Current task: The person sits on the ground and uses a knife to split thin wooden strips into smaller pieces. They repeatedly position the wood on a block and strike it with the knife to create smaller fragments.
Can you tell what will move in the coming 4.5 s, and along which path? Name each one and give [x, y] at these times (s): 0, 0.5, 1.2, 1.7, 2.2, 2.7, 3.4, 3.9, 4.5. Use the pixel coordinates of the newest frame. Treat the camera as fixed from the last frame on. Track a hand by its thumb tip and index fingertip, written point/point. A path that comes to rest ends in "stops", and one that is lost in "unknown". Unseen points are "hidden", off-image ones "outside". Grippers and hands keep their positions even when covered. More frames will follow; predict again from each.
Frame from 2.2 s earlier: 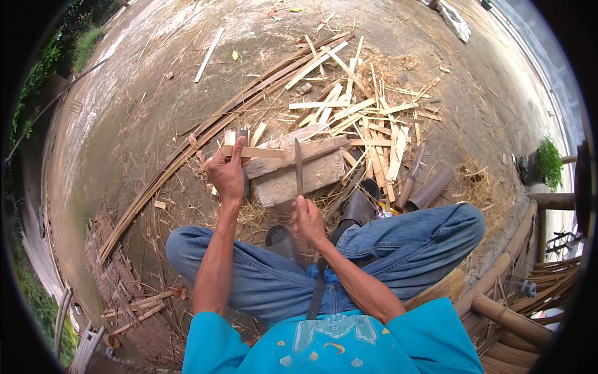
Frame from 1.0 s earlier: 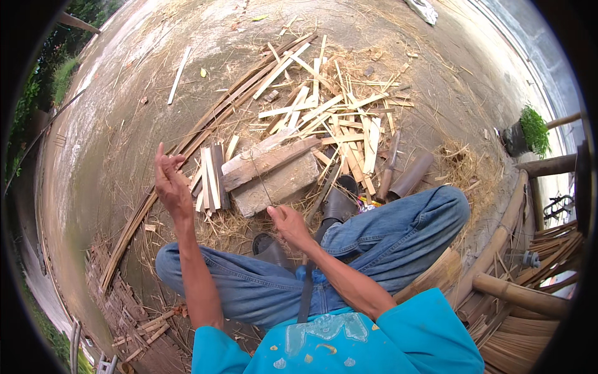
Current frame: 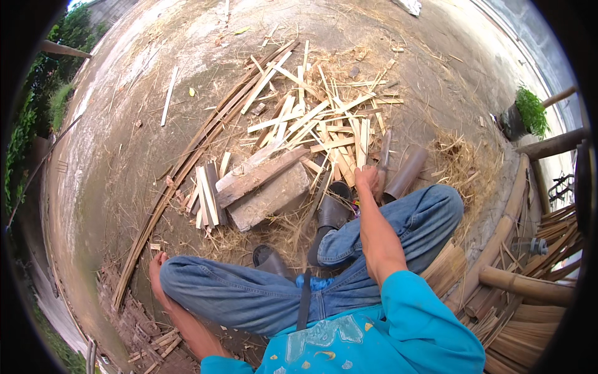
long-bladed knife: [367, 154] [330, 147] [263, 190] [282, 191] [280, 189] [231, 214] [249, 204] [242, 211] [253, 209]
flat pale bamboo strip: [363, 145] [306, 136] [235, 202] [203, 188] [207, 185] [216, 184] stops
left hand: [160, 251]/[161, 250] [235, 185]/[231, 179] [212, 175]/[220, 173] [183, 175]/[190, 169] [191, 180]/[196, 177] [198, 184]/[210, 200] [196, 186]/[206, 201] [195, 186]/[210, 206] [195, 185]/[212, 206]
right hand: [358, 168]/[366, 170] [312, 163]/[312, 164] [271, 218]/[276, 217] [278, 210]/[281, 215] [279, 205]/[283, 211] [243, 231]/[247, 225] [257, 226]/[263, 232] [253, 235]/[256, 236] [262, 234]/[264, 231]

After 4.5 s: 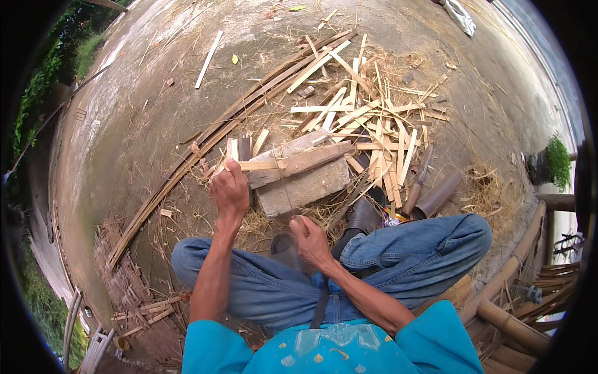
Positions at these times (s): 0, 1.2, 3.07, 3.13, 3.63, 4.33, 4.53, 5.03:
long-bladed knife: [287, 196] [284, 196] [382, 140] [391, 141] [369, 153] [355, 154] [330, 168] [314, 180]
flat pale bamboo strip: [256, 165] [260, 162] [304, 176] [300, 178] [303, 177] [259, 157] [237, 155] [249, 171]
left hand: [231, 159]/[245, 184] [243, 153]/[248, 162] [292, 190]/[298, 194] [296, 201]/[304, 209] [299, 192]/[304, 203] [254, 154]/[277, 162] [246, 157]/[246, 156] [228, 155]/[230, 150]
right hand: [292, 224]/[294, 221] [294, 217]/[295, 223] [351, 170]/[359, 172] [386, 155]/[390, 163] [366, 166]/[371, 172] [350, 179]/[358, 191] [332, 195]/[343, 194] [322, 205]/[337, 206]

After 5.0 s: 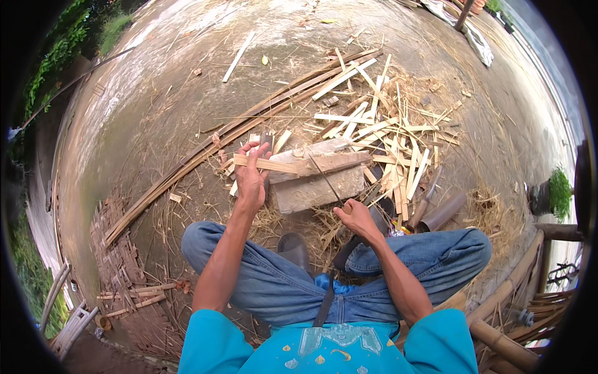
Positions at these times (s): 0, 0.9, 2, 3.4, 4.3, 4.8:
long-bladed knife: [329, 184] [293, 192] [296, 194] [328, 167] [346, 166] [340, 165]
flat pale bamboo strip: [271, 165] [270, 168] [265, 164] [291, 183] [303, 170] [301, 171]
left hand: [253, 147]/[255, 143] [248, 156]/[255, 182] [258, 153]/[262, 166] [264, 153]/[278, 168] [304, 177]/[307, 179] [312, 184]/[309, 192]
right hand: [334, 209]/[347, 212] [300, 218]/[302, 230] [300, 215]/[304, 224] [319, 199]/[332, 199] [325, 196]/[334, 198] [325, 198]/[337, 198]

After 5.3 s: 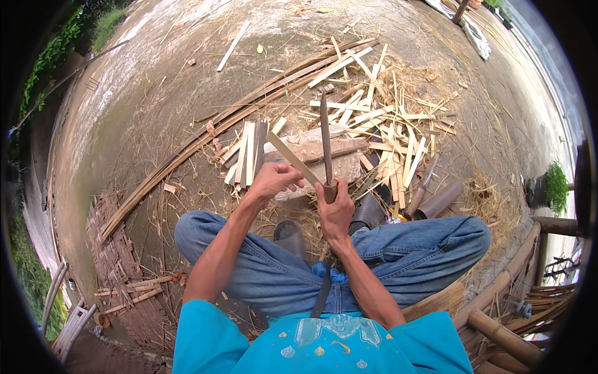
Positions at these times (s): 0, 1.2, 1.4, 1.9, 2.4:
long-bladed knife: [327, 151] [341, 158] [344, 158] [359, 156] [405, 161]
flat pale bamboo strip: [293, 160] [306, 167] [308, 164] [146, 118] hidden
left hand: [301, 172]/[301, 179] [229, 129]/[235, 125] [249, 139]/[257, 140] [156, 126]/[162, 118] [194, 230]/[198, 230]
right hand: [318, 185]/[332, 183] [324, 190]/[335, 193] [322, 191]/[330, 195] [342, 179]/[351, 183] [390, 181]/[403, 180]

